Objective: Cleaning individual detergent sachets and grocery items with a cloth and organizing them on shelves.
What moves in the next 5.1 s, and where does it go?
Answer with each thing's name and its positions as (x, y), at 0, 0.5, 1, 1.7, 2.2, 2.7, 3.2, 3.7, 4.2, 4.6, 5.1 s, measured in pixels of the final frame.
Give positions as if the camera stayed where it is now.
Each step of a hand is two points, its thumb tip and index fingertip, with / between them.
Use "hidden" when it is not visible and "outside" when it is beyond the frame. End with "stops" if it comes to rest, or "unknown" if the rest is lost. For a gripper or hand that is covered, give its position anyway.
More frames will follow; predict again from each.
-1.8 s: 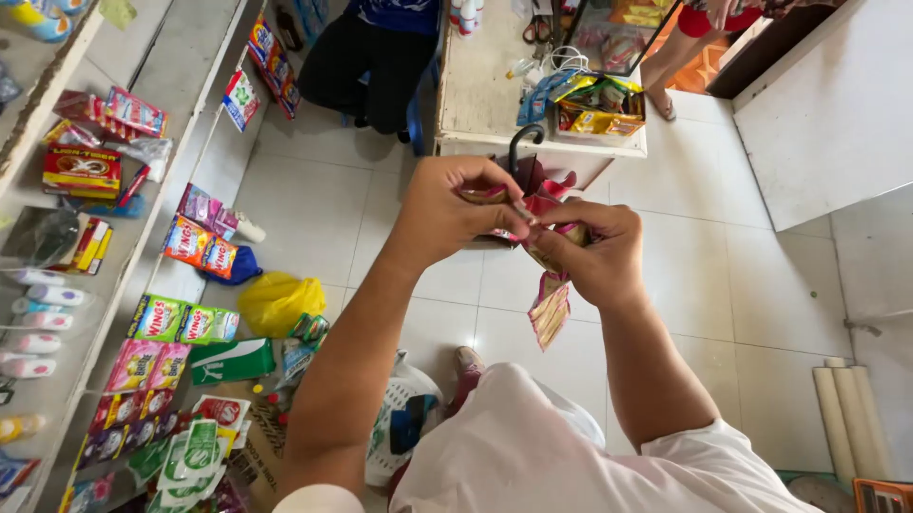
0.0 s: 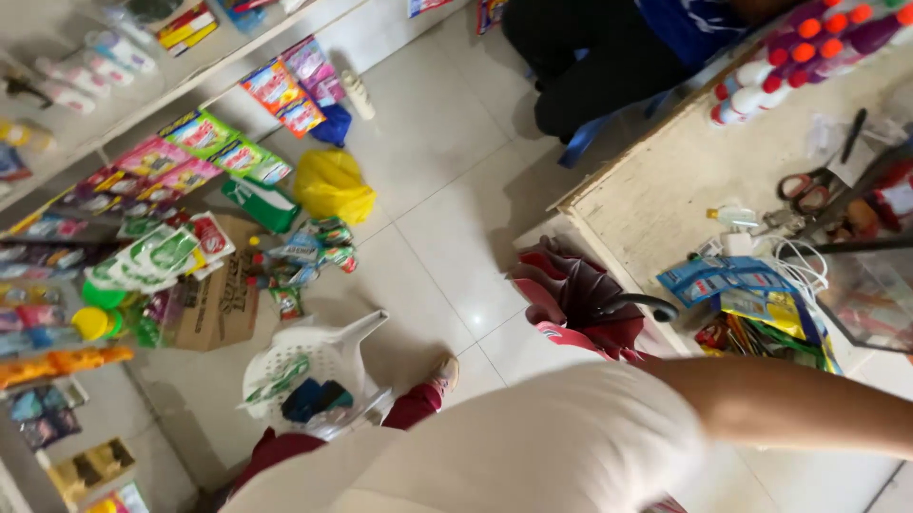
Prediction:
pink and gold sachet strip: hidden (535, 261) outside hidden hidden hidden outside (103, 220) (882, 397) (823, 325) hidden

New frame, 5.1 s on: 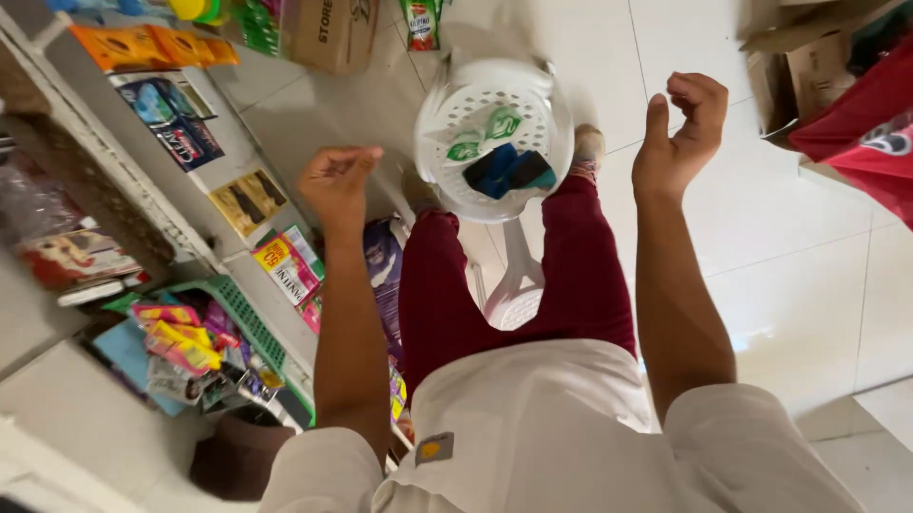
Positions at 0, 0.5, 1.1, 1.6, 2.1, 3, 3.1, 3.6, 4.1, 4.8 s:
blue and gray cloth: (506, 171) (451, 176) (469, 188) (502, 278) (646, 307) outside outside (767, 263) (789, 244) (797, 243)
green and white Silver Swan pouch: (465, 145) (465, 145) (354, 110) (506, 103) (656, 164) (695, 203) (690, 204) (669, 202) (687, 210) (697, 175)
left hand: (380, 150)/(365, 155) (437, 175)/(405, 133) (372, 133)/(354, 110) (467, 153)/(494, 135) (612, 159)/(645, 162) (729, 188)/(755, 200) (714, 184)/(746, 200) (690, 175)/(729, 192) (701, 189)/(741, 189) (681, 176)/(715, 177)
right hand: (653, 95)/(662, 84) (483, 205)/(468, 185) (499, 171)/(496, 167) (483, 230)/(490, 165) (625, 234)/(683, 161) outside (887, 311)/outside (692, 250)/(765, 196) (745, 242)/(772, 192) (730, 274)/(712, 238)

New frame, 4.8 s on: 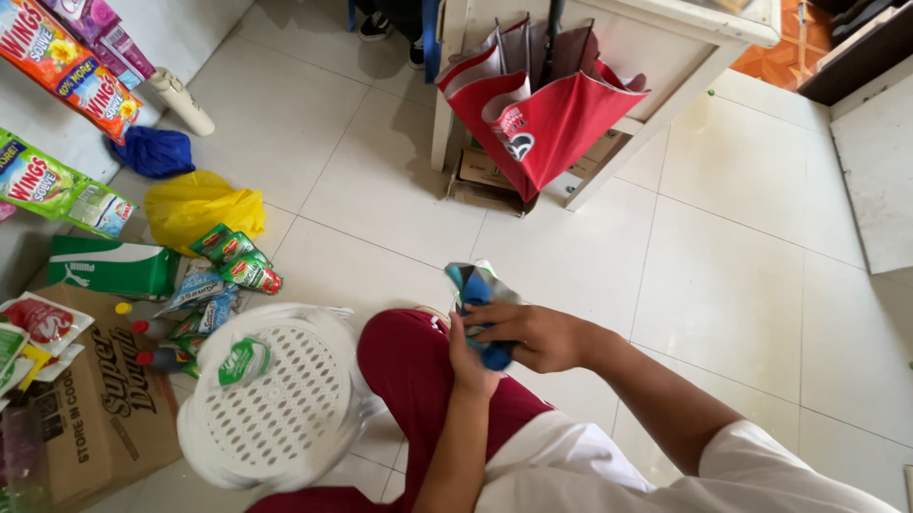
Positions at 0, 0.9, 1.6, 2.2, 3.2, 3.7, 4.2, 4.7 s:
blue and gray cloth: (482, 306) (484, 304) (488, 314) (502, 320) (645, 318) (638, 314) (606, 311) (584, 279)
green and white Silver Swan pouch: (479, 295) (469, 285) (494, 331) (484, 301) (611, 295) (602, 328) (593, 284) (592, 324)
left hand: (448, 316)/(469, 295) (455, 302)/(482, 287) (452, 314)/(479, 298) (455, 313)/(482, 298) (579, 289)/(613, 291) (558, 288)/(597, 294) (549, 285)/(585, 287) (582, 307)/(584, 280)
right hand: (516, 342)/(475, 339) (481, 354)/(462, 320) (493, 326)/(492, 291) (507, 325)/(486, 318) (637, 357)/(634, 292) (651, 335)/(627, 312) (595, 337)/(617, 291) (608, 289)/(601, 291)

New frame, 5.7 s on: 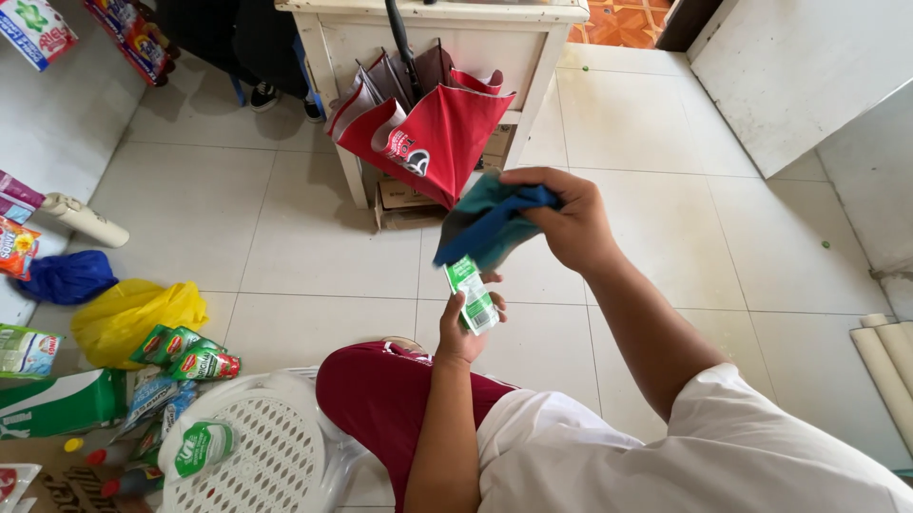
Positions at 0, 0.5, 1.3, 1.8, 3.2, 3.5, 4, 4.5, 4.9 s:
blue and gray cloth: (488, 222) (459, 278) (446, 278) (451, 282) (442, 299) (444, 282) (451, 289) (439, 261) (443, 317)
green and white Silver Swan pouch: (469, 292) (424, 279) (422, 270) (426, 270) (419, 270) (428, 267) (437, 272) (458, 305) (446, 274)
left hand: (456, 290)/(477, 266) (406, 275)/(443, 266) (398, 265)/(440, 255) (396, 266)/(451, 253) (383, 277)/(444, 249) (394, 277)/(457, 254) (393, 278)/(450, 259) (416, 270)/(462, 264) (403, 279)/(457, 260)
right hand: (519, 218)/(497, 181) (459, 333)/(438, 309) (443, 330)/(428, 284) (435, 345)/(426, 293) (448, 331)/(423, 302) (427, 326)/(429, 275) (445, 321)/(439, 280) (453, 283)/(436, 240) (441, 349)/(441, 290)

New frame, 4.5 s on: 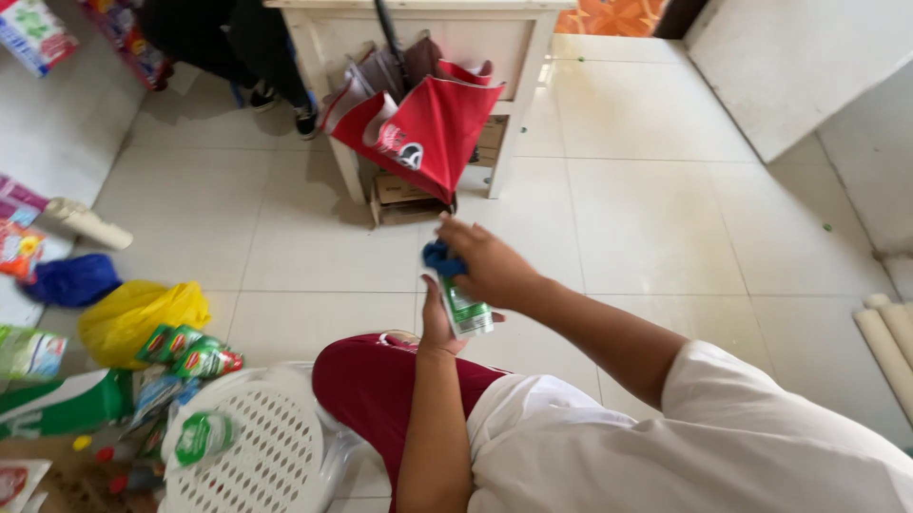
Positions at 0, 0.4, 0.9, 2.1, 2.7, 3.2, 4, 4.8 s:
blue and gray cloth: (442, 259) (449, 315) (446, 270) (438, 296) (440, 275) (442, 254) (447, 289) outside
green and white Silver Swan pouch: (464, 302) (451, 272) (464, 310) (449, 273) (461, 267) (455, 303) (431, 304) (275, 493)
left hand: (420, 269)/(466, 261) (408, 278)/(461, 257) (412, 278)/(475, 271) (410, 268)/(469, 256) (417, 268)/(466, 255) (408, 281)/(450, 265) (415, 297)/(409, 291) outside/(287, 497)
right hand: (457, 281)/(439, 238) (447, 347)/(445, 288) (437, 272)/(453, 237) (450, 325)/(441, 290) (448, 297)/(445, 266) (451, 264)/(458, 235) (433, 292)/(443, 297) outside

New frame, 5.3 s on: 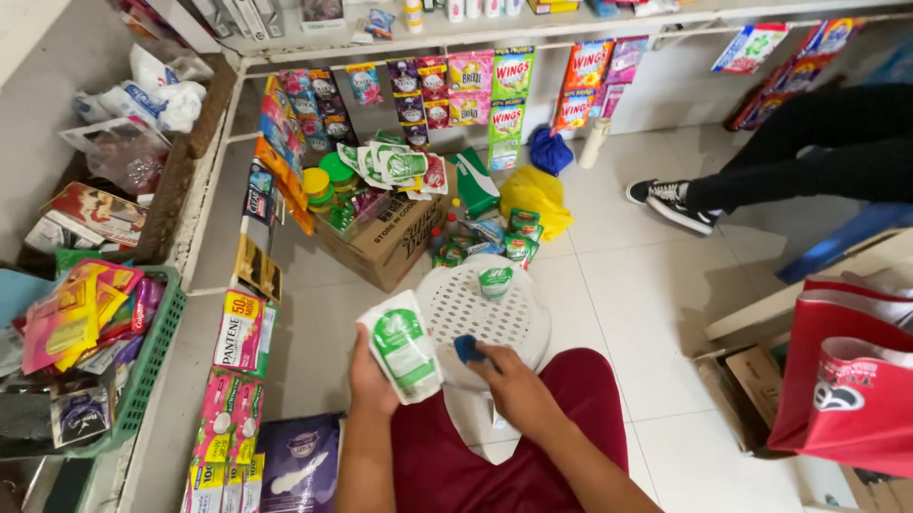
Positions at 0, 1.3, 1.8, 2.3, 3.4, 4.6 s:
blue and gray cloth: (469, 351) hidden hidden hidden hidden (478, 257)
right hand: (492, 384)/(468, 362) outside unknown

